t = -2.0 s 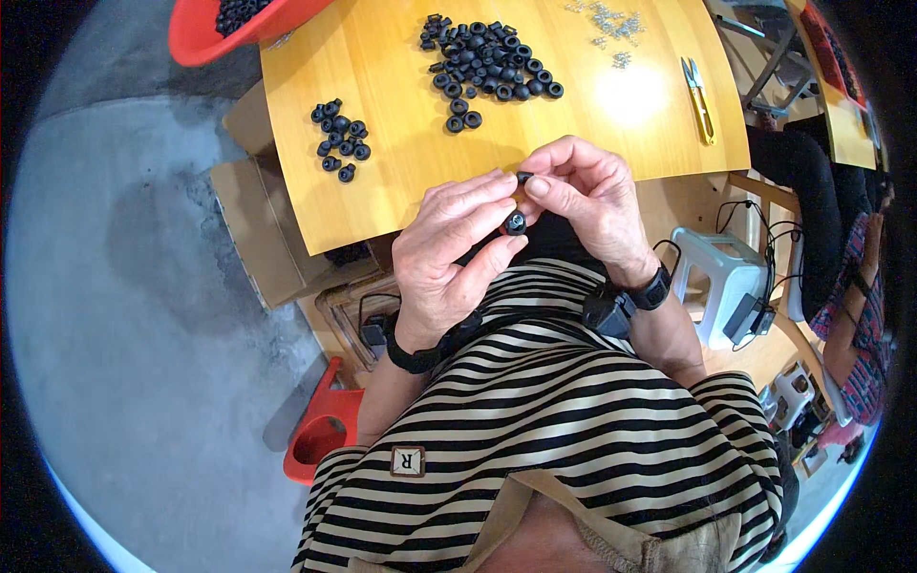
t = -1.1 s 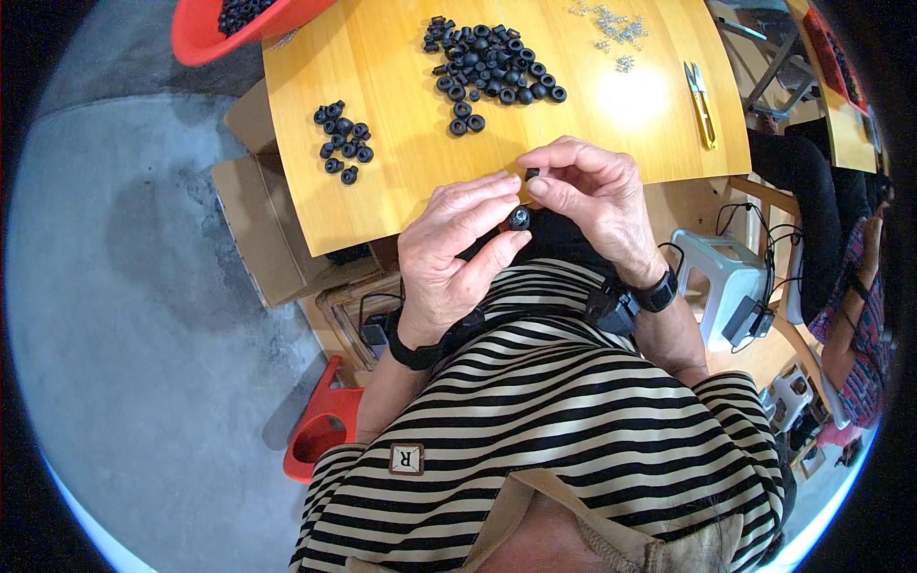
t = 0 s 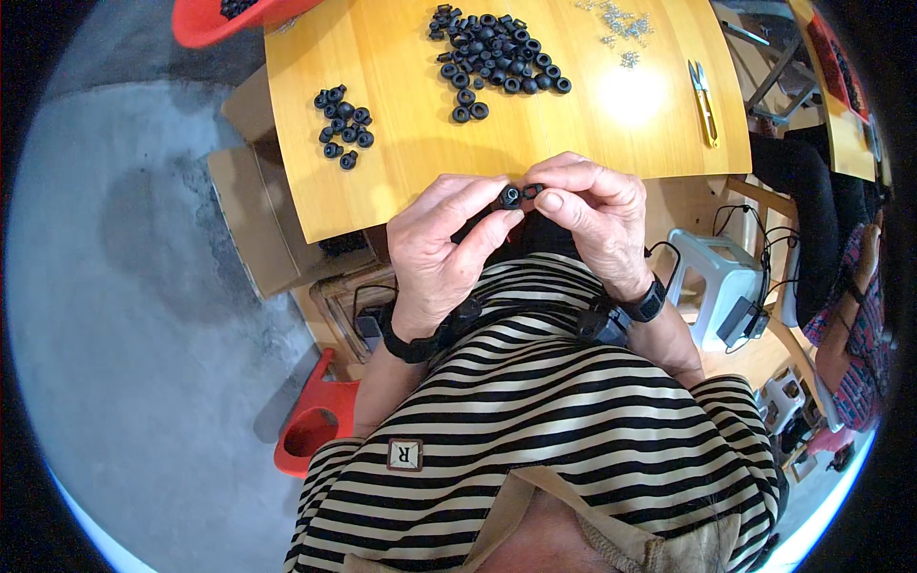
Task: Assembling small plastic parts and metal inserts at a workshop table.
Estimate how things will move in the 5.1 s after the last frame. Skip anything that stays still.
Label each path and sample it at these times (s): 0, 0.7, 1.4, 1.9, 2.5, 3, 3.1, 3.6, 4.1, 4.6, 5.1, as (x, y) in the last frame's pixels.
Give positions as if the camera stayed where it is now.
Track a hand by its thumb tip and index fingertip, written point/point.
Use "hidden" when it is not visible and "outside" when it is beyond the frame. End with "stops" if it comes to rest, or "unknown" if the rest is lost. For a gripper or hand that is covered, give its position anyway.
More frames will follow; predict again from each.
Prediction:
round black plastic shell: (510, 196) (513, 200) (508, 199) (511, 199) (516, 203) (523, 209) (523, 210) (523, 210) hidden hidden hidden
small black plastic plunger: (533, 191) (531, 196) (526, 196) (528, 199) (530, 200) (535, 207) (535, 210) hidden hidden hidden hidden
left hand: (513, 215)/(506, 182) (514, 218)/(509, 183) (513, 218)/(505, 184) (511, 219)/(506, 181) (515, 219)/(510, 185) (524, 223)/(520, 188) (531, 225)/(525, 192) (537, 231)/(536, 193) (533, 232)/(537, 204) (536, 240)/(541, 213) (525, 234)/(528, 201)
right hand: (537, 200)/(530, 181) (535, 206)/(528, 187) (531, 206)/(525, 188) (532, 213)/(528, 194) (534, 208)/(532, 196) (546, 209)/(528, 191) (545, 212)/(526, 200) (531, 202)/(541, 211) (529, 222)/(526, 225) (535, 231)/(517, 235) (518, 225)/(502, 227)

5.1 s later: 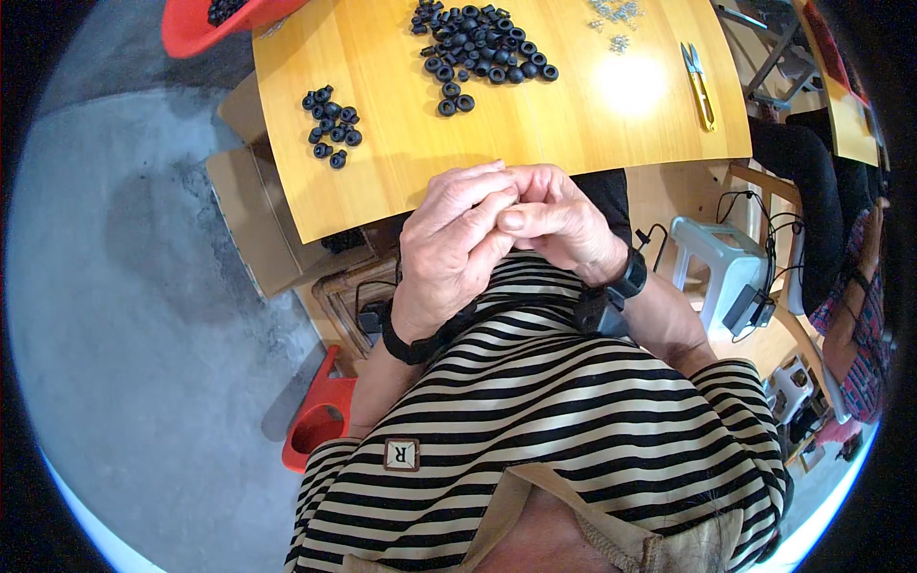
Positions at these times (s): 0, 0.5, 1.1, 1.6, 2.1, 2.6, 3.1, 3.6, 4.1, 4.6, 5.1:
left hand: (515, 226)/(515, 192) (516, 228)/(517, 190) (509, 223)/(504, 189) (501, 216)/(494, 182) (499, 215)/(491, 185) (501, 217)/(491, 185) (509, 218)/(503, 189) (502, 214)/(502, 187) (505, 214)/(503, 186) (490, 197)/(486, 176) (504, 209)/(505, 174)
right hand: (505, 217)/(489, 219) (498, 201)/(499, 219) (506, 178)/(493, 217) (512, 171)/(496, 217) (501, 189)/(510, 205) (508, 186)/(521, 196) (507, 185)/(521, 206) (502, 200)/(519, 202) (502, 184)/(525, 203) (502, 187)/(524, 224) (515, 155)/(536, 218)

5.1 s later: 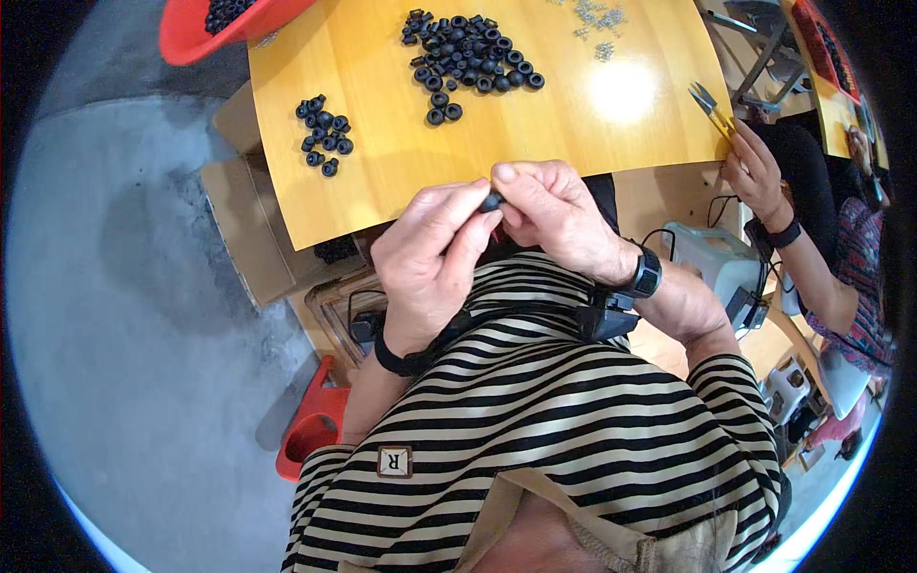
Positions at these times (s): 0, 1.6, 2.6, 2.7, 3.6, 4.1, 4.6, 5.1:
left hand: (491, 215)/(491, 180) (485, 206)/(487, 180) (480, 209)/(475, 175) (481, 211)/(475, 177) (489, 227)/(475, 189) (504, 238)/(485, 197) (491, 229)/(475, 193) (347, 177)/(326, 165)
right hand: (500, 162)/(522, 222) (493, 196)/(509, 204) (510, 136)/(515, 187) (509, 142)/(513, 192) (503, 172)/(498, 198) (504, 186)/(501, 224) (499, 172)/(485, 217) (512, 145)/(515, 159)

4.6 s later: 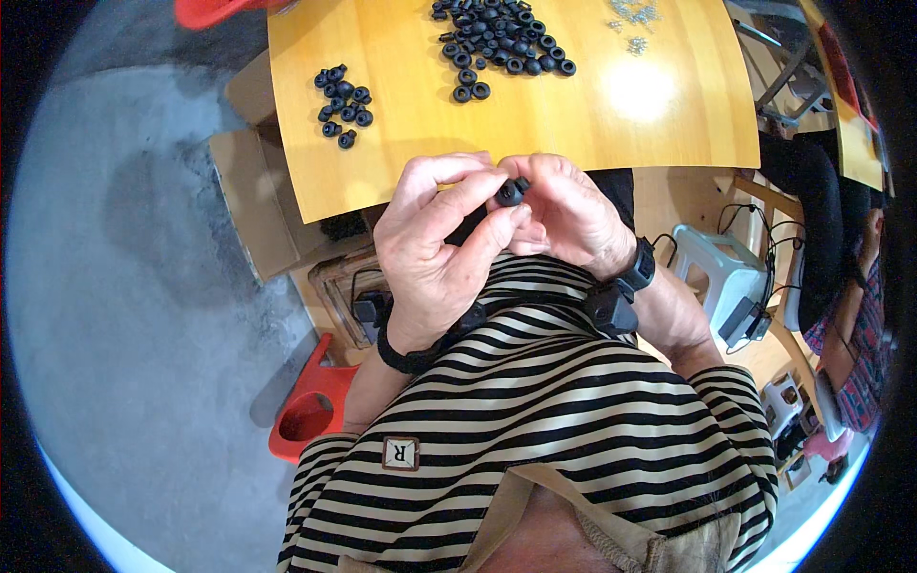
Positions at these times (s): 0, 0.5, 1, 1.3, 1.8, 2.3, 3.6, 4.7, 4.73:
round black plastic shell: (480, 90) (480, 90) (480, 90) (480, 90) (484, 91) (507, 158) (495, 163) (487, 146) (487, 146)
left hand: (515, 215)/(503, 176) (364, 151)/(343, 138) (352, 127)/(327, 111) (362, 121)/(326, 99) (386, 145)/(348, 112) (499, 186)/(486, 135) (493, 180)/(488, 148) (490, 161)/(480, 135) (490, 161)/(479, 134)
right hand: (529, 157)/(510, 202) (540, 131)/(540, 146) (537, 128)/(544, 144) (526, 130)/(534, 140) (492, 106)/(496, 84) (518, 156)/(508, 146) (649, 65)/(654, 58) (655, 77)/(658, 64) (654, 77)/(657, 65)

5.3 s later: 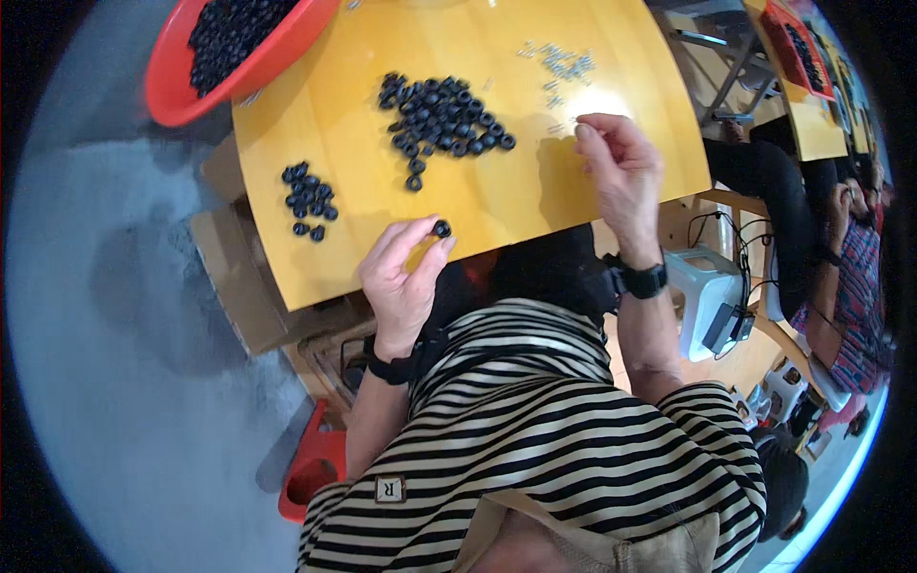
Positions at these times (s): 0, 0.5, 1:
round black plastic shell: (441, 229) (455, 251) (460, 259)
tiny metal spring: (577, 123) (462, 256) hidden
left hand: (442, 241)/(434, 217) (454, 263)/(447, 237) (460, 269)/(454, 247)
right hand: (582, 129)/(578, 127) (478, 257)/(478, 255) (472, 260)/(481, 253)

